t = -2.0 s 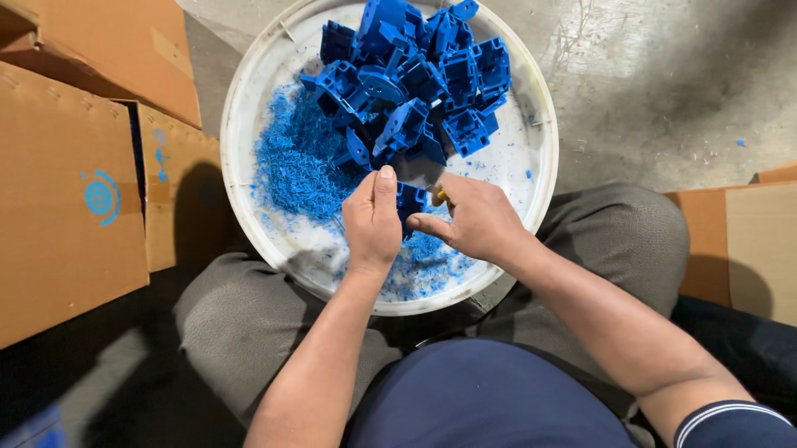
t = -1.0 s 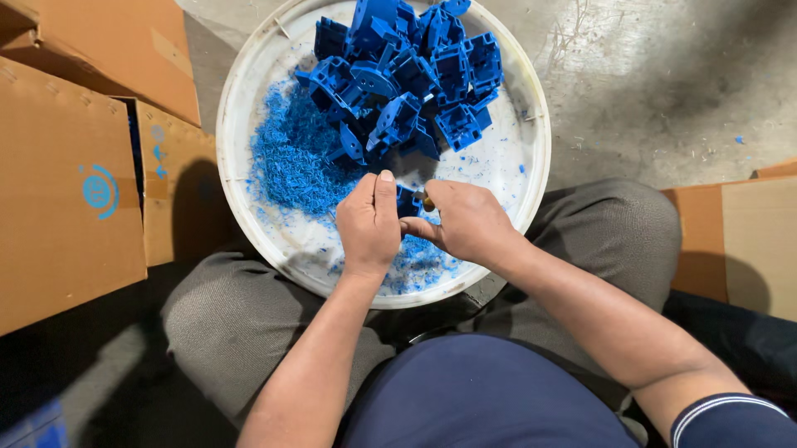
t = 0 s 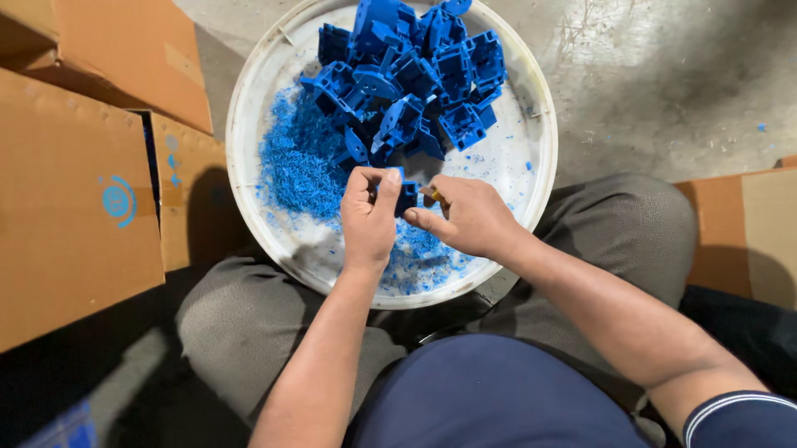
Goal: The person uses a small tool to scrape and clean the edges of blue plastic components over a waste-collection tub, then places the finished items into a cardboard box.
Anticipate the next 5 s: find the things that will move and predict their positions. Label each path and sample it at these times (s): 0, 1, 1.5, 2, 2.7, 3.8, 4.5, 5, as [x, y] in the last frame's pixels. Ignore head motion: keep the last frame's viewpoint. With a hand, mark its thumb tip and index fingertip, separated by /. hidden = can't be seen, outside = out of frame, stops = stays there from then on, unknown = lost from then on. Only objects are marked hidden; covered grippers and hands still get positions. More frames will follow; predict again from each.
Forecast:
small yellow-handled scraping knife: [433, 194] [435, 201] [435, 204] [433, 205] [425, 194] [428, 199] [424, 202] [420, 206]
left hand: [394, 175]/[393, 185] [395, 200]/[392, 195] [397, 203]/[392, 197] [396, 199]/[392, 193] [396, 174]/[402, 191] stops
right hand: [409, 220]/[434, 202] [406, 218]/[443, 209] [406, 219]/[443, 217] [406, 218]/[443, 220] [402, 245]/[427, 199] [401, 241]/[432, 205] [397, 242]/[428, 206] [392, 245]/[422, 209]

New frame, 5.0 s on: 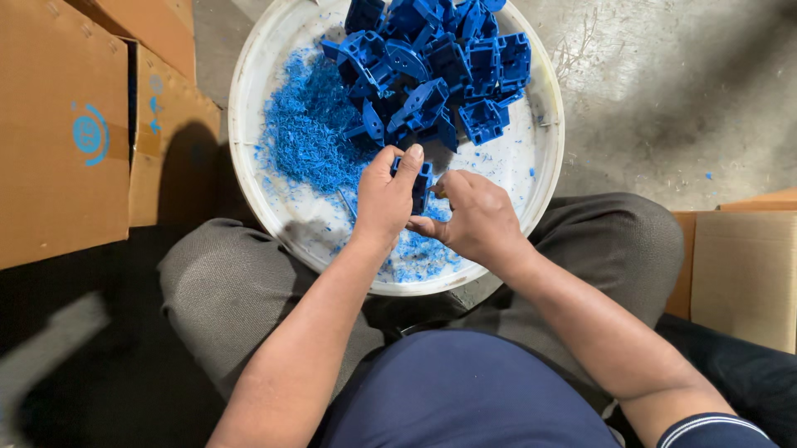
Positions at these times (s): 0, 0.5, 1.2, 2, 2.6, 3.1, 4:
blue plastic component: [420, 187] [417, 188] [400, 181] [405, 180] [430, 204] [396, 179] [406, 175]
small yellow-handled scraping knife: [440, 190] [434, 200] [436, 210] [436, 202] [480, 204] [429, 141] [436, 188]
left hand: [418, 149]/[416, 173] [413, 150]/[413, 174] [373, 144]/[385, 157] [372, 153]/[386, 164] [423, 170]/[421, 173] [414, 155]/[407, 148] [406, 146]/[394, 157]
right hand: [406, 226]/[439, 194] [404, 233]/[443, 209] [405, 226]/[438, 224] [406, 207]/[431, 212] [449, 220]/[461, 190] [410, 144]/[412, 154] [403, 213]/[441, 195]

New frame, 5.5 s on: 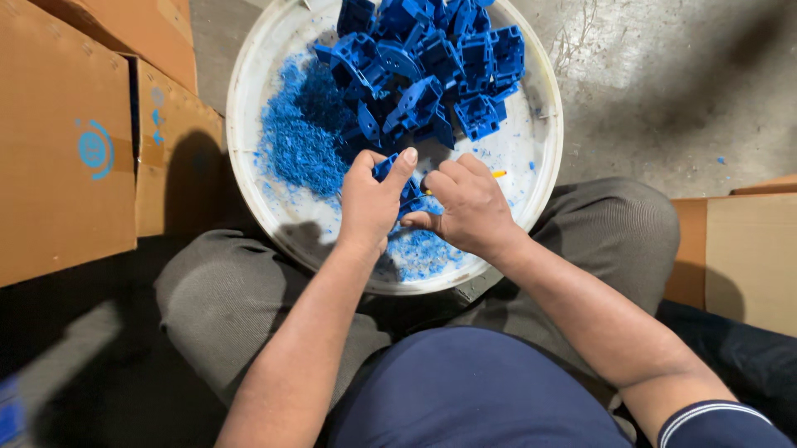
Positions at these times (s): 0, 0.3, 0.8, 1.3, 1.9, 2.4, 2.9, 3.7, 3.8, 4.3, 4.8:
blue plastic component: [403, 187] [411, 194] [412, 184] [410, 201] stops
small yellow-handled scraping knife: [433, 190] [442, 194] [439, 199] [439, 190] [431, 193] [429, 197] [430, 195] [427, 209] [428, 215] [428, 202] [426, 207]
left hand: [410, 153]/[396, 175] [423, 160]/[403, 178] [410, 153]/[407, 158] [404, 157]/[406, 157] [413, 167]/[408, 160] [413, 166]/[405, 162] stops
right hand: [400, 226]/[438, 197] [406, 232]/[448, 209] [413, 217]/[432, 202] [408, 231]/[427, 191] [403, 246]/[433, 203] [402, 248]/[432, 206] [402, 242]/[436, 204] [400, 239]/[434, 217] stops

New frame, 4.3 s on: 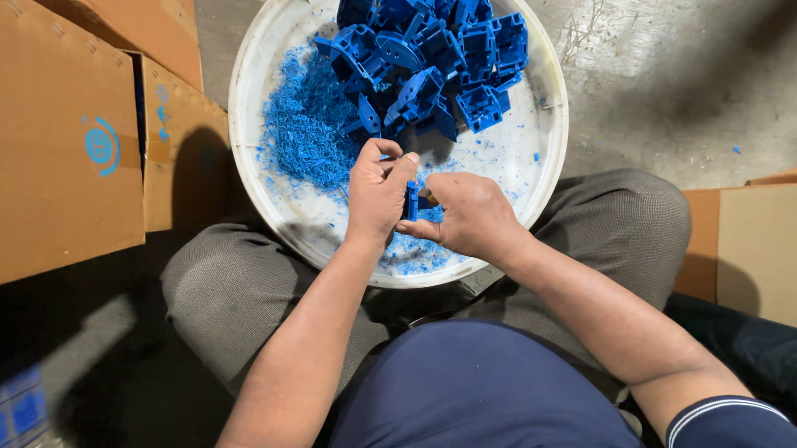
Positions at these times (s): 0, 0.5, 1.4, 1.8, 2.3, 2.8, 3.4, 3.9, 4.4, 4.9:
blue plastic component: [412, 200] [412, 198] [412, 196] [409, 184] [412, 184] [416, 183] [420, 183] [418, 181] [419, 177] [410, 166]
small yellow-handled scraping knife: [427, 194] [426, 199] [428, 203] [438, 195] [440, 171] [445, 170] [442, 181] [440, 178] [436, 185] [442, 178]
left hand: [413, 157]/[403, 157] [413, 155]/[403, 157] [409, 153]/[397, 156] [396, 144]/[394, 149] [398, 147]/[409, 169] [402, 145]/[409, 174] [406, 146]/[409, 181] [405, 145]/[407, 180] [405, 145]/[400, 175] [397, 161]/[401, 167]
right hand: [400, 231]/[432, 203] [401, 230]/[434, 208] [399, 227]/[437, 215] [412, 207]/[436, 202] [411, 214]/[441, 176] [410, 218]/[445, 176] [406, 222]/[439, 189] [404, 222]/[446, 188] [413, 202]/[438, 206] [414, 205]/[437, 184]

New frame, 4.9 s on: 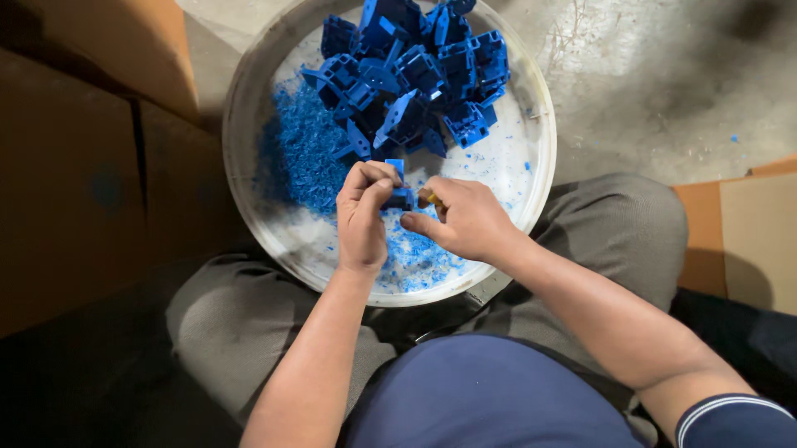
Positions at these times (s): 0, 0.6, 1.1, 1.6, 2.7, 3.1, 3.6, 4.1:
blue plastic component: [397, 188] [403, 187] [390, 199] [392, 203] [398, 205] [391, 200] [394, 202] [398, 207]
small yellow-handled scraping knife: [430, 197] [431, 205] [422, 214] [407, 208] [413, 207] [436, 163] [427, 182] [422, 200]
left hand: [384, 184]/[388, 189] [394, 198]/[391, 196] [379, 166]/[379, 181] [375, 157]/[375, 185] [382, 161]/[378, 193] [371, 160]/[376, 189] [411, 178]/[398, 178] [384, 162]/[383, 197]
right hand: [403, 225]/[426, 203] [403, 218]/[431, 212] [407, 225]/[424, 222] [409, 216]/[407, 209] [406, 217]/[410, 206] [440, 173]/[430, 164] [433, 187]/[417, 173] [393, 250]/[417, 200]

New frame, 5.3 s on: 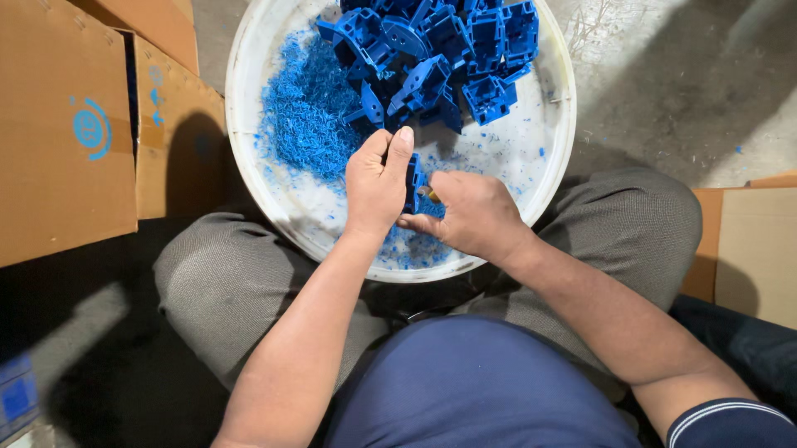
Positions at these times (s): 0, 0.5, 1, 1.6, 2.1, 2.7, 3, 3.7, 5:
left hand: [407, 132]/[399, 166] [402, 131]/[394, 167] [399, 131]/[394, 164] [398, 132]/[392, 168] [396, 129]/[392, 168] [393, 129]/[391, 156] [394, 131]/[392, 158] [404, 134]/[398, 161] [389, 134]/[387, 155]
right hand: [400, 225]/[439, 200] [403, 224]/[439, 203] [399, 224]/[433, 199] [397, 224]/[436, 201] [399, 226]/[442, 207] [403, 208]/[439, 195] stops

